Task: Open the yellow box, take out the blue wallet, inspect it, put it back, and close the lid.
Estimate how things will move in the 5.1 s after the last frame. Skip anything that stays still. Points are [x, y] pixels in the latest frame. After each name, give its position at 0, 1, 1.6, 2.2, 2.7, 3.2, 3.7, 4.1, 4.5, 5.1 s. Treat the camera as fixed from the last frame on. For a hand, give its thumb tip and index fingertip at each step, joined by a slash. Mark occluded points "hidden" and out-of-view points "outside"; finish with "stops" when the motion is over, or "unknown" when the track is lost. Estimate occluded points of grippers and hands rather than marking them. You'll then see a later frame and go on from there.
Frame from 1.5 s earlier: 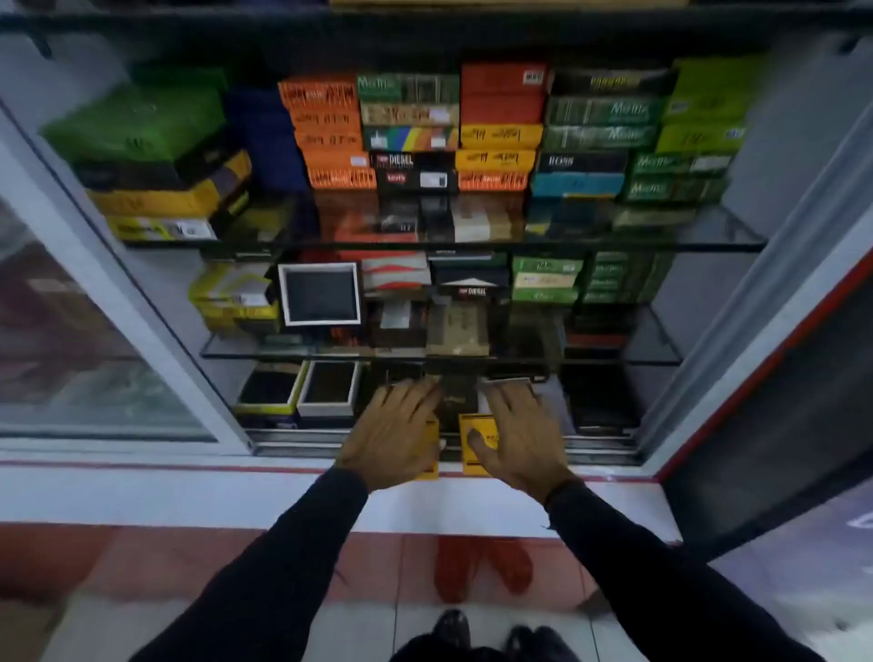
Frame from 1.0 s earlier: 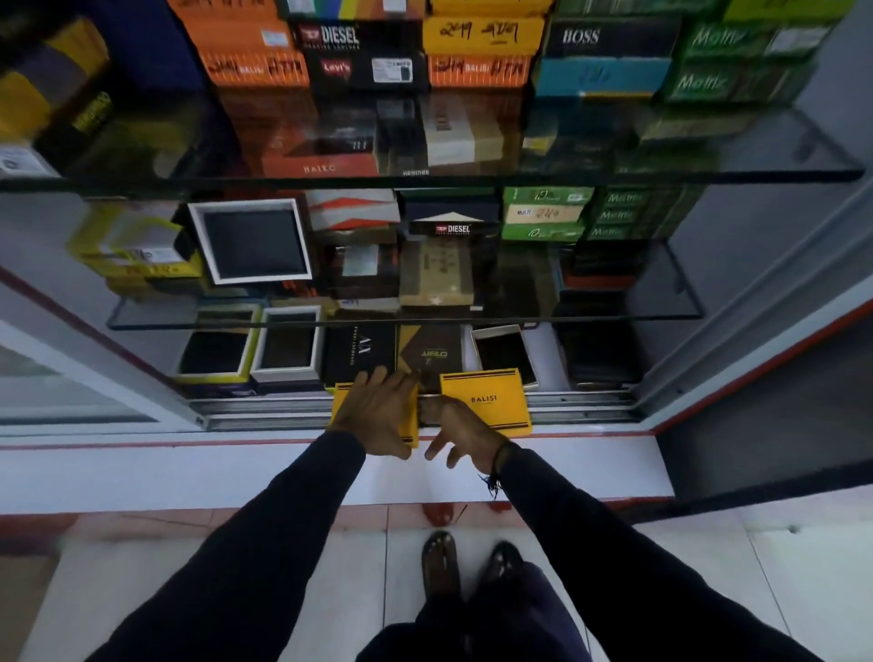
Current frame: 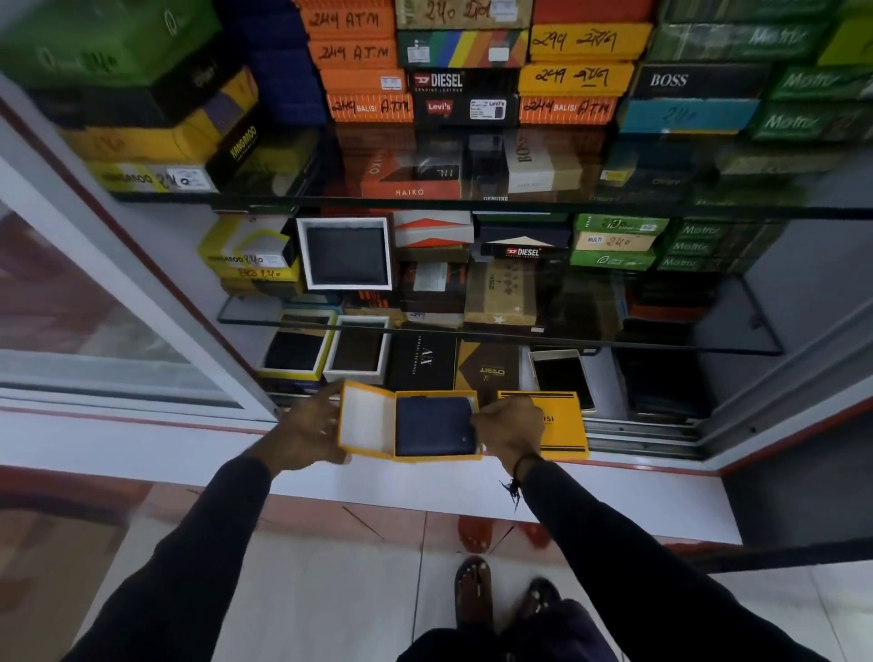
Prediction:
yellow box lid: [367, 419] [430, 444] [441, 434] hidden hidden hidden hidden hidden hidden hidden
blue zip wallet: [435, 426] [446, 427] [444, 420] [446, 408] [471, 393] [457, 414] [469, 399] [479, 413] [488, 425] [476, 418]
left hand: [351, 454]/[362, 398] [395, 441]/[398, 450] [423, 466]/[421, 421] [422, 452]/[418, 404] [447, 425]/[453, 402] [429, 421]/[432, 409] [455, 424]/[443, 410] [446, 437]/[443, 416] [451, 458]/[454, 405] [448, 452]/[451, 433]
right hand: [475, 417]/[479, 423] [478, 413]/[486, 423] [470, 424]/[476, 417] [459, 396]/[473, 386] [493, 396]/[478, 401] [530, 412]/[520, 410] [464, 427]/[460, 423] [536, 402]/[556, 381] [511, 384]/[495, 400] [519, 420]/[509, 403]

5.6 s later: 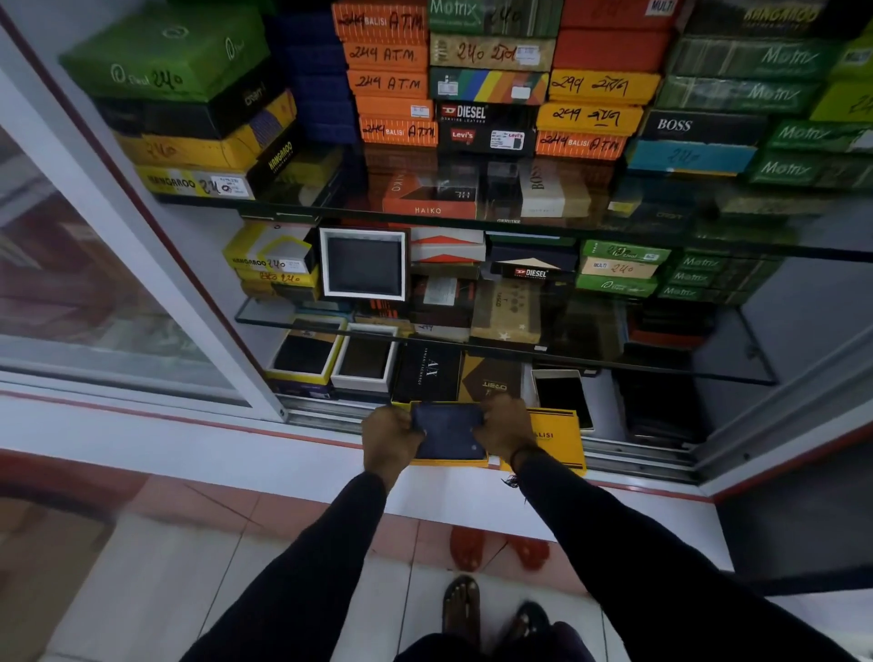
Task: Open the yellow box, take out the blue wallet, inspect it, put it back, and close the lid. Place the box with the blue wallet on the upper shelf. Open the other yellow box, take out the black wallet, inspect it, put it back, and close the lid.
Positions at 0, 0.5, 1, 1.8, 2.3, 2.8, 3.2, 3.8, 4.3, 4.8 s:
yellow wallet box base: [447, 437] [440, 419] [490, 299] [497, 270] stops
blue zip wallet: [447, 430] [440, 419] [488, 299] [496, 270] stops
yellow wallet box base: hidden hidden hidden hidden hidden [565, 433] [553, 437] [548, 440] [525, 442] [534, 452]
yellow box lid: [544, 440] [544, 440] [544, 440] [544, 440] [541, 437] [516, 410] [456, 431] [494, 442] [511, 451] hidden
black zip wallet: hidden hidden hidden hidden hidden [549, 434] [537, 437] [537, 439] [514, 444] [525, 432]
left hand: [422, 433]/[417, 438] [416, 415]/[408, 412] [463, 299]/[449, 276] [553, 410]/[555, 401] [572, 486]/[580, 400] [521, 450]/[525, 366] [434, 476]/[430, 396] [489, 485]/[477, 416] [503, 480]/[492, 416] [500, 471]/[496, 410]
right hand: [473, 434]/[477, 425] [462, 414]/[475, 407] [517, 298]/[544, 277] [619, 365]/[615, 361] [607, 434]/[593, 442] [569, 425]/[574, 437] [563, 433]/[573, 439] [565, 434]/[578, 444] [533, 444]/[543, 433] [545, 409]/[551, 411]

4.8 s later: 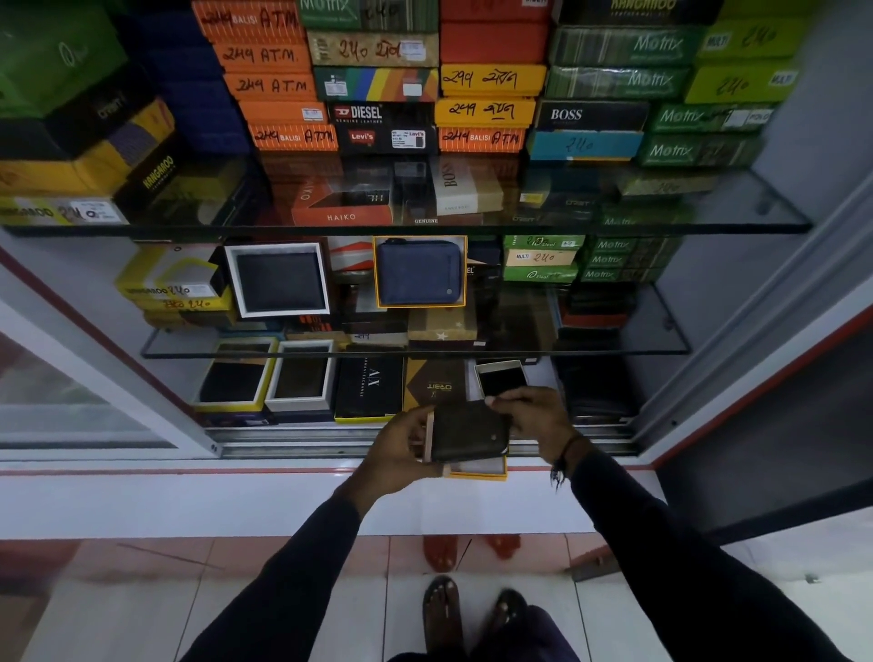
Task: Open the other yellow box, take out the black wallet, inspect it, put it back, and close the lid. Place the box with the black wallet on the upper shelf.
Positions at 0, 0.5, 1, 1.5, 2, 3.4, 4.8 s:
yellow wallet box base: [475, 453] [475, 453] [475, 453] [475, 453] [475, 453] [468, 450] [538, 276]
black zip wallet: [469, 430] [467, 421] [436, 409] [433, 405] [460, 442] [468, 443] [536, 278]
left hand: [448, 474]/[439, 412] [436, 431]/[446, 417] [408, 421]/[412, 415] [418, 429]/[413, 416] [428, 452]/[433, 419] [448, 437]/[441, 436] [505, 281]/[494, 277]
right hand: [485, 404]/[492, 406] [490, 406]/[471, 409] [485, 405]/[474, 402] [440, 414]/[438, 410] [471, 430]/[460, 433] [487, 448]/[495, 437] [561, 282]/[577, 277]

